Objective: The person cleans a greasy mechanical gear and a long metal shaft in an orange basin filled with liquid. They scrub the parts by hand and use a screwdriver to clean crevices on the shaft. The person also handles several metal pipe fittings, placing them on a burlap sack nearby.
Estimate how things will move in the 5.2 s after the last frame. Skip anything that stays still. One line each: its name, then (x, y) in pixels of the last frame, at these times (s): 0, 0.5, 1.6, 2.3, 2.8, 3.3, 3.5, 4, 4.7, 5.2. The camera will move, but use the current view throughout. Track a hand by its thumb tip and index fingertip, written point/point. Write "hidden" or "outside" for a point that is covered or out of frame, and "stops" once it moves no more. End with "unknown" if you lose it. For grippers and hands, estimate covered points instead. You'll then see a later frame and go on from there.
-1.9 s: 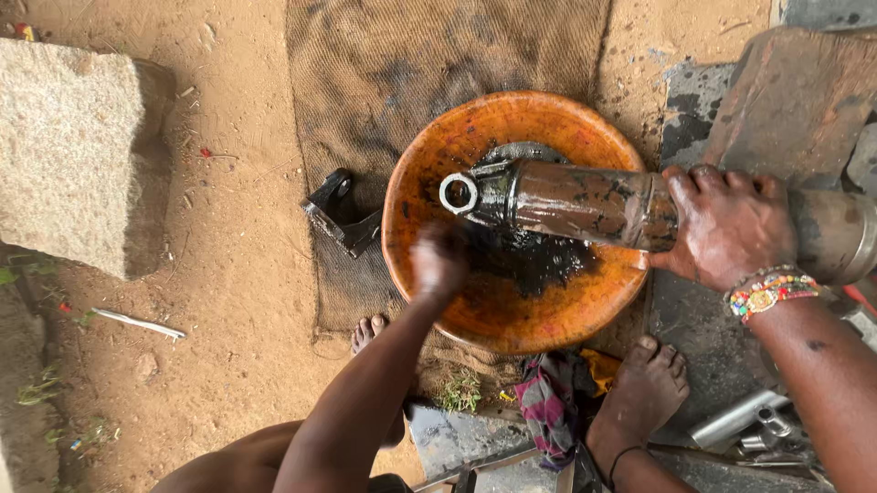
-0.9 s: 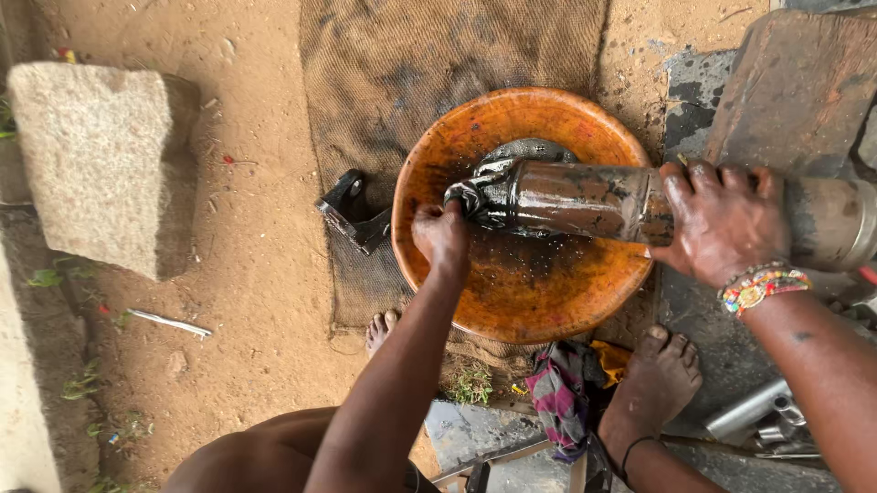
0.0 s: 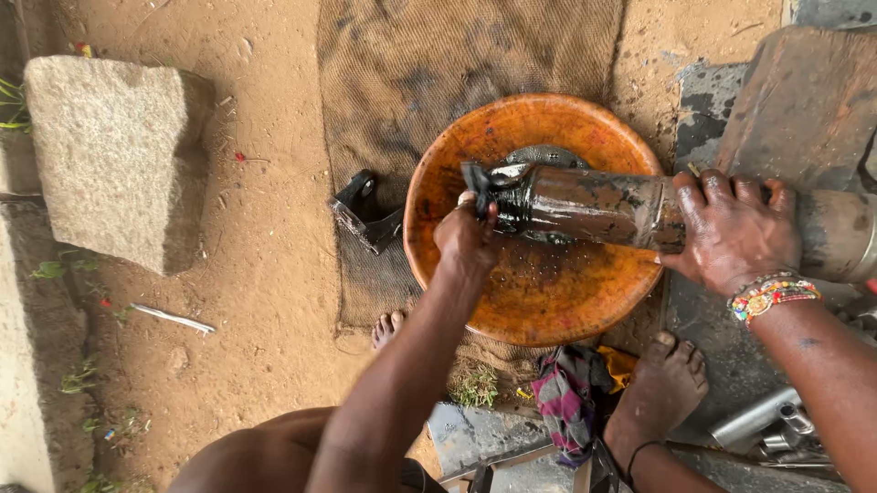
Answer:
small dark wet rag: (477, 185) (485, 187) (465, 227) (478, 215) (468, 194) (484, 201) (473, 200) (487, 217) (483, 211) (479, 202)
left hand: (478, 201)/(472, 193) (467, 199)/(495, 185) (463, 238)/(458, 242) (477, 213)/(489, 220) (482, 224)/(456, 197) (500, 199)/(495, 203) (471, 201)/(473, 191) (478, 228)/(476, 232) (475, 218)/(473, 206) (461, 207)/(461, 188)

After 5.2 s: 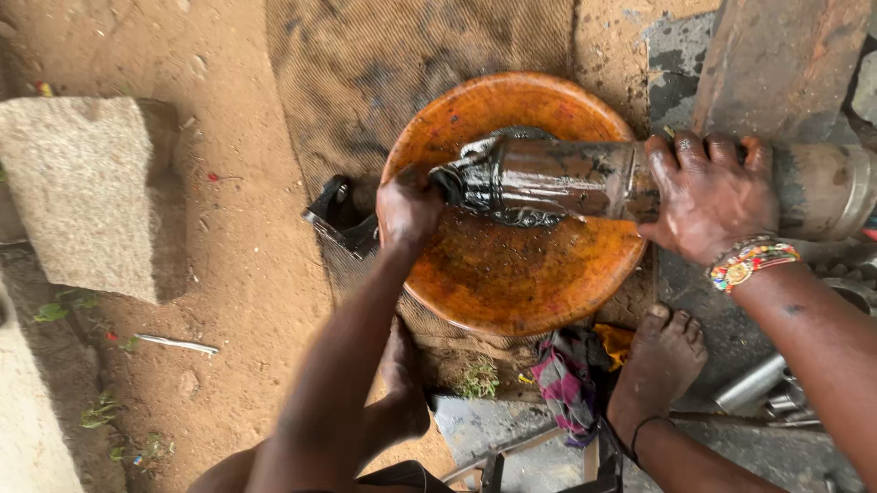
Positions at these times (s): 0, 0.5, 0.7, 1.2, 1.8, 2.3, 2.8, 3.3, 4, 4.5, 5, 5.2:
long metal drive shaft with yoke: (637, 182) (632, 177) (635, 176) (643, 178) (643, 165) (650, 165) (652, 160) (648, 160) (666, 129) (660, 126) (668, 123) (671, 130)
small dark wet rag: (444, 183) (443, 189) (449, 185) (448, 189) (470, 235) (497, 219) (583, 193) (451, 137) (520, 188) (509, 179) (518, 176) (507, 186)
left hand: (426, 191)/(424, 172) (450, 209)/(441, 190) (443, 215)/(455, 187) (431, 190)/(449, 187) (468, 249)/(470, 236) (508, 244)/(507, 237) (572, 202)/(580, 191) (457, 144)/(454, 133) (519, 206)/(521, 192) (492, 161)/(503, 158) (498, 161)/(507, 163) (502, 178)/(507, 181)
right hand: (639, 232)/(656, 141) (645, 226)/(652, 139) (643, 225)/(654, 137) (645, 225)/(664, 130) (646, 227)/(666, 116) (655, 229)/(671, 118) (652, 224)/(672, 108) (662, 223)/(662, 116) (673, 194)/(672, 71) (651, 193)/(672, 72) (657, 196)/(681, 78) (661, 199)/(682, 81)

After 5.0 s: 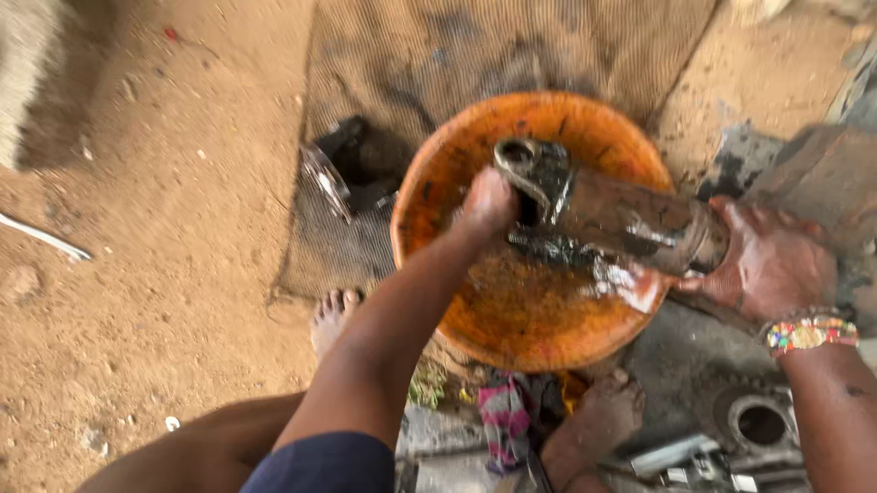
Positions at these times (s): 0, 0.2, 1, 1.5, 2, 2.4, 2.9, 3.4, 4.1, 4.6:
long metal drive shaft with yoke: (696, 238) (695, 245) (701, 255) (697, 252) (704, 248) (701, 251) (695, 247) (680, 240) (679, 250) (675, 248)
small dark wet rag: (522, 208) (517, 218) (516, 225) (514, 224) (478, 198) (512, 217) (493, 209) (517, 161) (484, 205) (480, 189)
left hand: (511, 185)/(515, 190) (516, 208)/(517, 211) (519, 224)/(519, 199) (521, 223)/(516, 191) (471, 228)/(474, 228) (496, 205)/(495, 210) (496, 212)/(493, 217) (499, 168)/(499, 172) (479, 203)/(465, 205) (476, 174)/(472, 174)
right hand: (662, 295)/(720, 205) (662, 299)/(720, 208) (664, 303)/(722, 208) (659, 304)/(721, 211) (664, 300)/(726, 211) (663, 301)/(723, 211) (654, 299)/(717, 209) (661, 290)/(706, 208) stops

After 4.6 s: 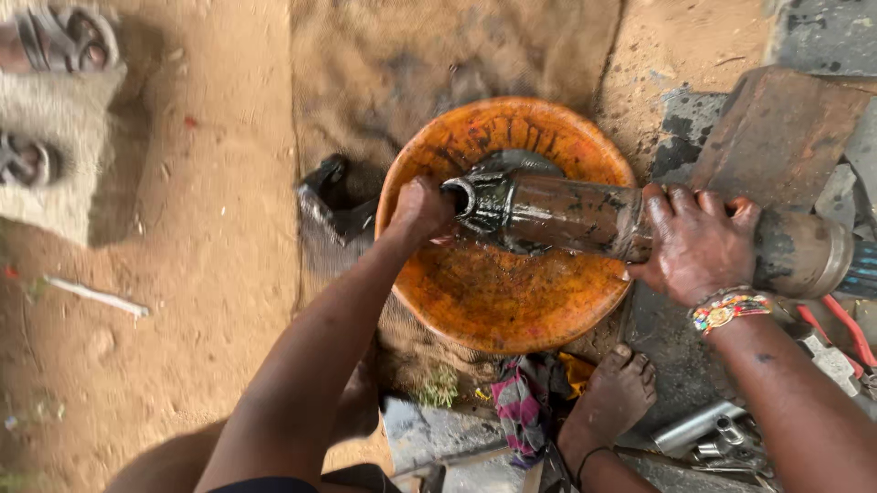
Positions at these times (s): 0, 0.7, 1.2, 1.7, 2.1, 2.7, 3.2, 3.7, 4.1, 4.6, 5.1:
long metal drive shaft with yoke: (636, 226) (668, 212) (655, 220) (667, 233) (621, 206) (593, 200) (593, 197) (648, 207) (673, 222) (660, 256) (654, 246)
small dark wet rag: (451, 200) (477, 231) (466, 207) hidden hidden hidden hidden hidden hidden (467, 212) (466, 209)
green-handled screwdriver: hidden hidden hidden hidden hidden (809, 483) outside outside outside (486, 294) (494, 265)
left hand: (443, 187)/(443, 188) (474, 228)/(478, 218) (456, 199)/(456, 190) (477, 228)/(475, 216) (458, 228)/(460, 213) (455, 238)/(453, 223) (452, 236)/(452, 221) (463, 237)/(460, 220) (478, 223)/(470, 213) (470, 223)/(481, 207) (473, 220)/(483, 204)
right hand: (633, 275)/(656, 186) (659, 270)/(660, 169) (666, 276)/(657, 171) outside outside (845, 473)/(839, 475) outside outside outside (488, 301)/(490, 273) (497, 270)/(498, 249)

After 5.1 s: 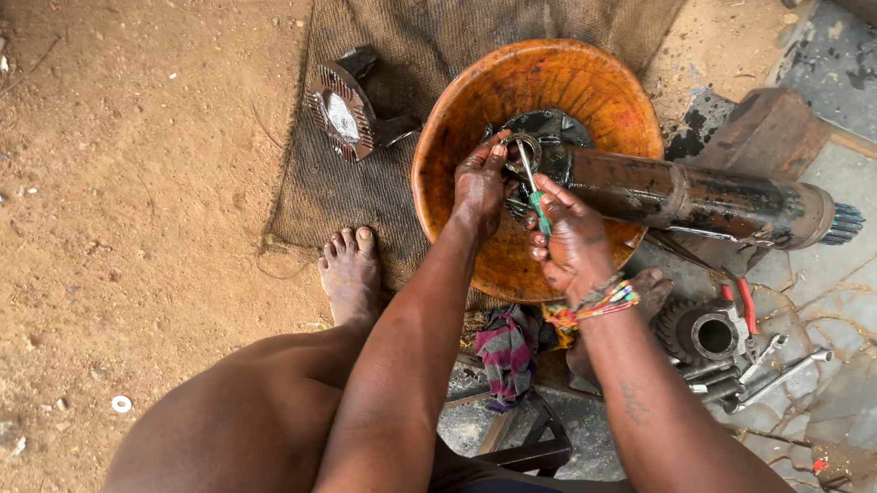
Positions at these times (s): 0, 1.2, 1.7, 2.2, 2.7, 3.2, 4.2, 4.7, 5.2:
long metal drive shaft with yoke: (677, 196) (678, 201) (681, 205) (675, 208) (671, 206) (664, 210) (671, 214) (665, 221) (671, 213)
small dark wet rag: (493, 136) (489, 144) (492, 143) (488, 148) hidden hidden hidden hidden (483, 155)
green-handled screwdriver: (534, 193) (533, 201) (538, 197) (531, 203) (529, 190) (535, 194) (512, 202) (534, 205) (515, 206)
left hand: (500, 148)/(510, 134) (497, 154)/(507, 141) (496, 155)/(507, 143) (492, 157)/(504, 147) (488, 158)/(500, 148) (482, 158)/(500, 143) (491, 164)/(504, 152) (496, 168)/(508, 155) (487, 167)/(502, 155)
right hand: (544, 197)/(536, 179) (534, 206)/(531, 187) (544, 208)/(532, 188) (535, 215)/(524, 190) (525, 206)/(524, 184) (539, 203)/(525, 183) (508, 212)/(514, 189) (536, 214)/(526, 190) (514, 219)/(513, 197)

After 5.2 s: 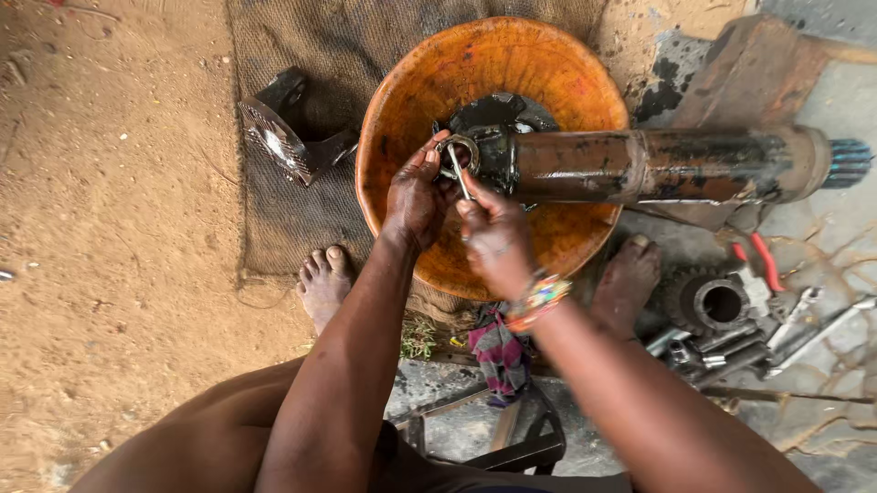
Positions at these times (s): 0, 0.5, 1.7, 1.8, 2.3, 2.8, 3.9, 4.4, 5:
long metal drive shaft with yoke: (641, 166) (638, 168) (622, 182) (622, 185) (615, 190) (595, 184) (610, 181) (613, 185) (621, 182)
small dark wet rag: (440, 134) (431, 153) stops
green-handled screwdriver: (465, 190) (499, 204) (465, 221) (473, 216) (495, 199) (495, 166) (478, 210) (490, 229) (485, 223)
left hand: (432, 152)/(448, 135) (429, 178)/(445, 163) (436, 156)/(461, 157) (439, 157)/(464, 157) (438, 170)/(464, 170) (429, 167)/(453, 165) (428, 173)/(445, 192) (431, 172)/(449, 192) (427, 168)/(446, 184)
right hand: (464, 205)/(463, 180) (505, 216)/(484, 206) (468, 232)/(461, 243) (478, 238)/(471, 243) (504, 211)/(497, 186) (515, 172)/(509, 162) (488, 192)/(486, 201) (487, 229)/(499, 227) (488, 225)/(489, 228)

